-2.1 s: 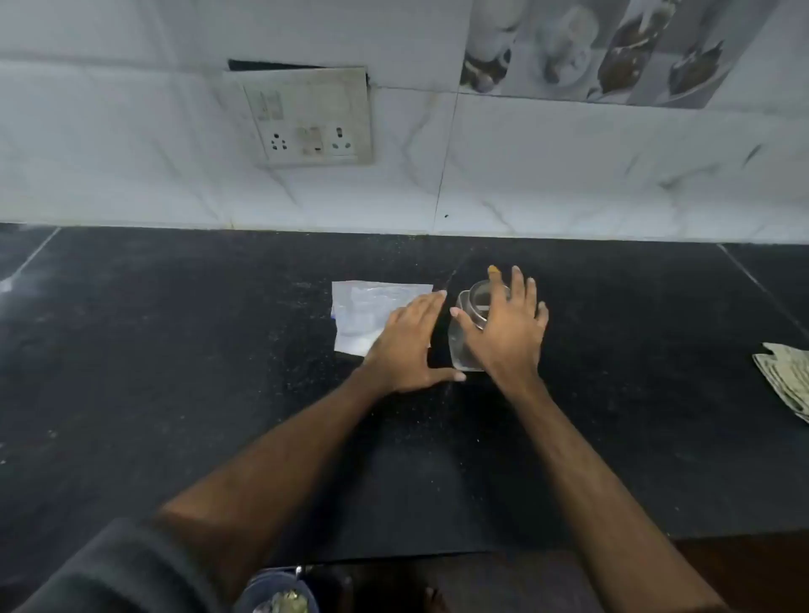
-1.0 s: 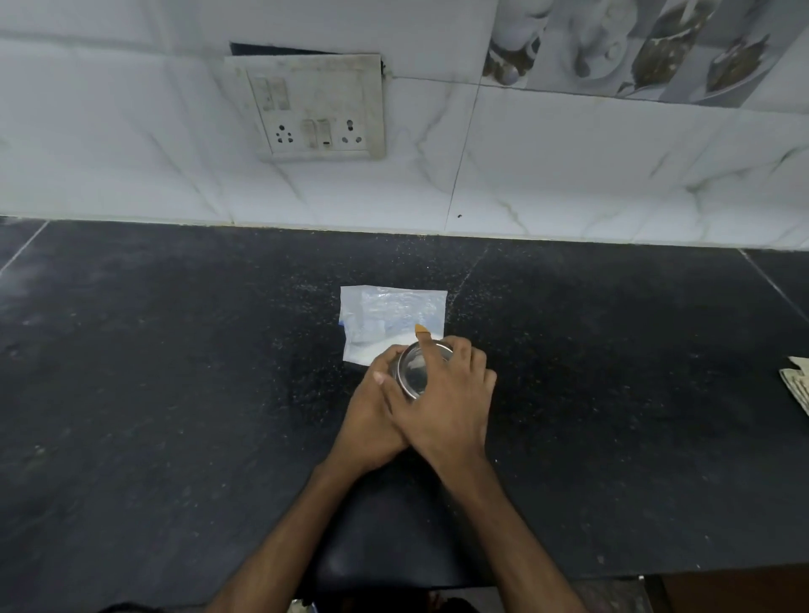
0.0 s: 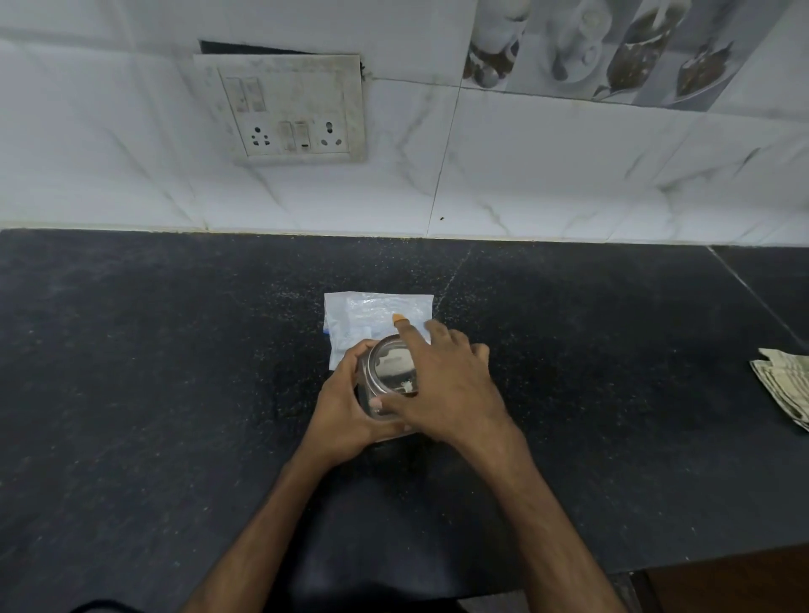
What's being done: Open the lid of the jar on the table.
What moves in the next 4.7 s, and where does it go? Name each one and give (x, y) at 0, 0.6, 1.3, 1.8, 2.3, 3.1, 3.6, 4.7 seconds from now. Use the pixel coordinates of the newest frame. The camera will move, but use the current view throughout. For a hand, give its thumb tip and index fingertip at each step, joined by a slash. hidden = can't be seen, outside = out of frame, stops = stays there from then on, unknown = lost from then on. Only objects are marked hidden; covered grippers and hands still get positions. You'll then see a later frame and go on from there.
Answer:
right hand: (373, 393)/(395, 313) (373, 392)/(386, 312) (385, 400)/(367, 312) (381, 391)/(357, 315) (381, 394)/(362, 327) (373, 394)/(357, 319) (390, 401)/(344, 353) (385, 395)/(350, 353)

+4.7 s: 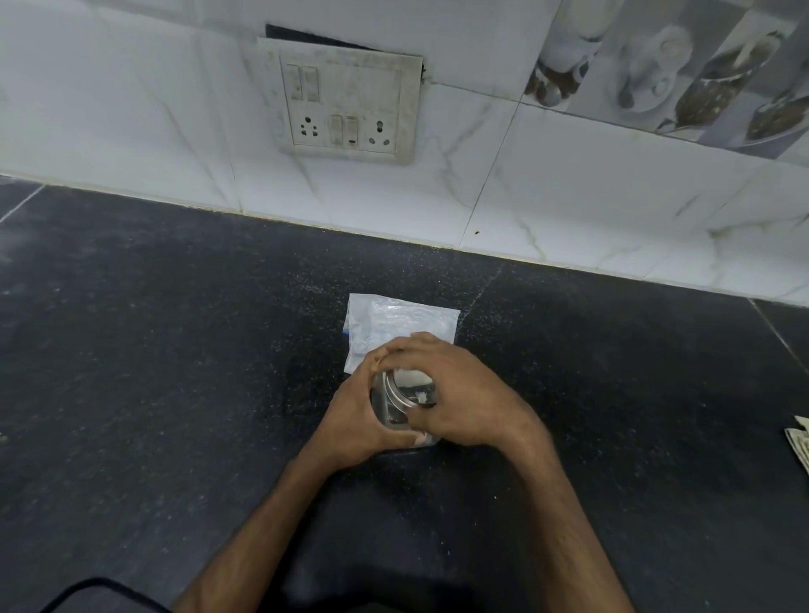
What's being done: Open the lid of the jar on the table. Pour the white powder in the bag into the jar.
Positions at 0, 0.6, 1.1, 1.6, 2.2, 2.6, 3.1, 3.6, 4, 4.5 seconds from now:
clear square jar: (398, 412) (398, 412) (394, 409) (398, 411) (420, 401) (418, 399) (417, 400) (413, 408) stops
round metal-rimmed jar lid: (411, 387) (413, 386) (411, 380) (411, 387) (493, 351) (509, 410) (502, 399) (511, 402) stops
zip bag of white powder: (399, 327) (399, 327) (399, 327) (399, 327) (399, 327) (399, 327) (399, 327) (405, 327) (418, 299) (425, 261)
left hand: (429, 440)/(409, 351) (429, 439)/(409, 348) (433, 439)/(407, 348) (431, 440)/(409, 350) (428, 442)/(407, 352) (428, 442)/(408, 352) (429, 445)/(406, 353) (364, 314)/(355, 322) (369, 249)/(379, 271) (407, 218)/(417, 210)
right hand: (405, 412)/(373, 362) (402, 409)/(375, 350) (389, 403)/(384, 329) (409, 416)/(371, 359) (465, 367)/(498, 326) (482, 425)/(512, 441) (482, 390)/(497, 401) (437, 308)/(440, 317) (460, 292)/(464, 288) (430, 225)/(436, 195)

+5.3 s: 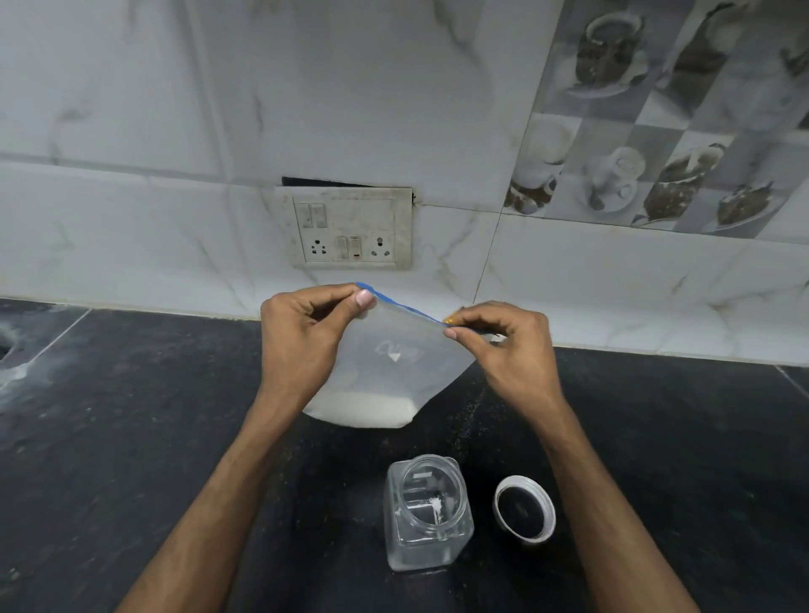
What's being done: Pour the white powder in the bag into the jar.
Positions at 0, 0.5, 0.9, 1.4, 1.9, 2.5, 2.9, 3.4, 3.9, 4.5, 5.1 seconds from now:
zip bag of white powder: (386, 363) (393, 369) (373, 363) (310, 431) (311, 512) (320, 605) (384, 572) (462, 548) (438, 527) (512, 460) (549, 445)
left hand: (367, 291)/(369, 284) (348, 298)/(346, 282) (313, 279)/(312, 265) (294, 332)/(310, 322) (333, 464)/(320, 457) (428, 400)/(406, 398) (477, 418)/(466, 402) (502, 396)/(502, 366) (536, 406)/(528, 383) (475, 379)/(463, 367) (490, 343)/(479, 333)
right hand: (449, 330)/(449, 322) (485, 328)/(486, 329) (452, 335)/(459, 336) (341, 364)/(347, 371) (344, 431)/(352, 425) (414, 573)/(433, 516) (476, 495)/(445, 490) (538, 538)/(564, 501) (476, 533)/(492, 481) (580, 432)/(630, 410) (617, 404)/(681, 391)

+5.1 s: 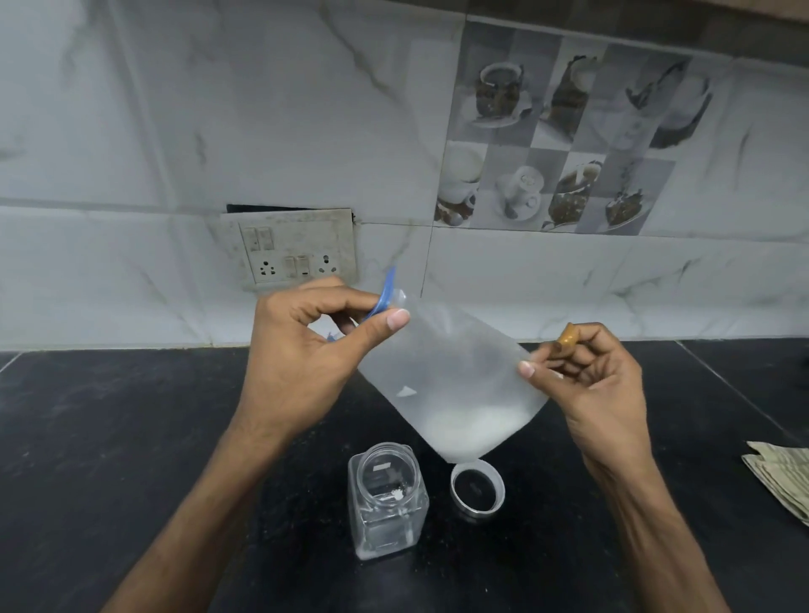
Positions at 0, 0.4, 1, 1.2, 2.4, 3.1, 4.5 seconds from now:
zip bag of white powder: (450, 379) (454, 376) (471, 376) (477, 380) (465, 382) (477, 377) (464, 427)
left hand: (407, 314)/(398, 308) (410, 325)/(399, 326) (427, 315)/(412, 337) (444, 313)/(419, 332) (450, 300)/(438, 315) (427, 334)/(423, 342) (393, 450)/(399, 416)
right hand: (522, 364)/(562, 345) (536, 358)/(580, 337) (554, 365)/(573, 344) (542, 382)/(542, 363) (514, 387)/(556, 347) (556, 363)/(556, 359) (535, 422)/(547, 403)

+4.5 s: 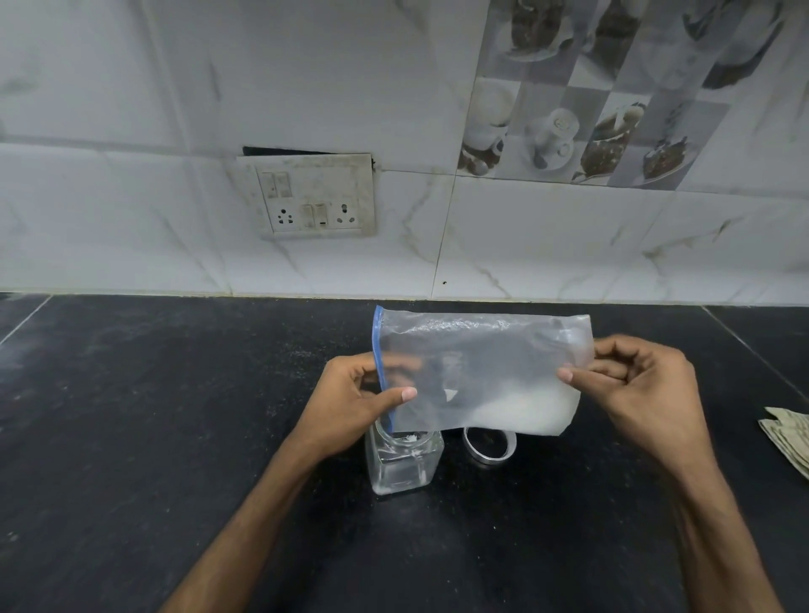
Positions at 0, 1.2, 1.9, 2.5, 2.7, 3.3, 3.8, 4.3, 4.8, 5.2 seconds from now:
zip bag of white powder: (483, 373) (464, 365) (468, 362) (458, 356) stops
left hand: (412, 392)/(418, 361) (398, 412)/(401, 370) (399, 416)/(404, 363) (396, 415)/(397, 368) (398, 415)/(401, 358) (398, 418)/(399, 359) (395, 416)/(398, 369) stops
right hand: (556, 370)/(569, 352) (556, 350)/(583, 322) (565, 346)/(576, 337) (557, 343)/(564, 323) (558, 346)/(564, 322) (564, 346)/(570, 328) (556, 347)/(558, 330) (561, 344)/(566, 327) stops

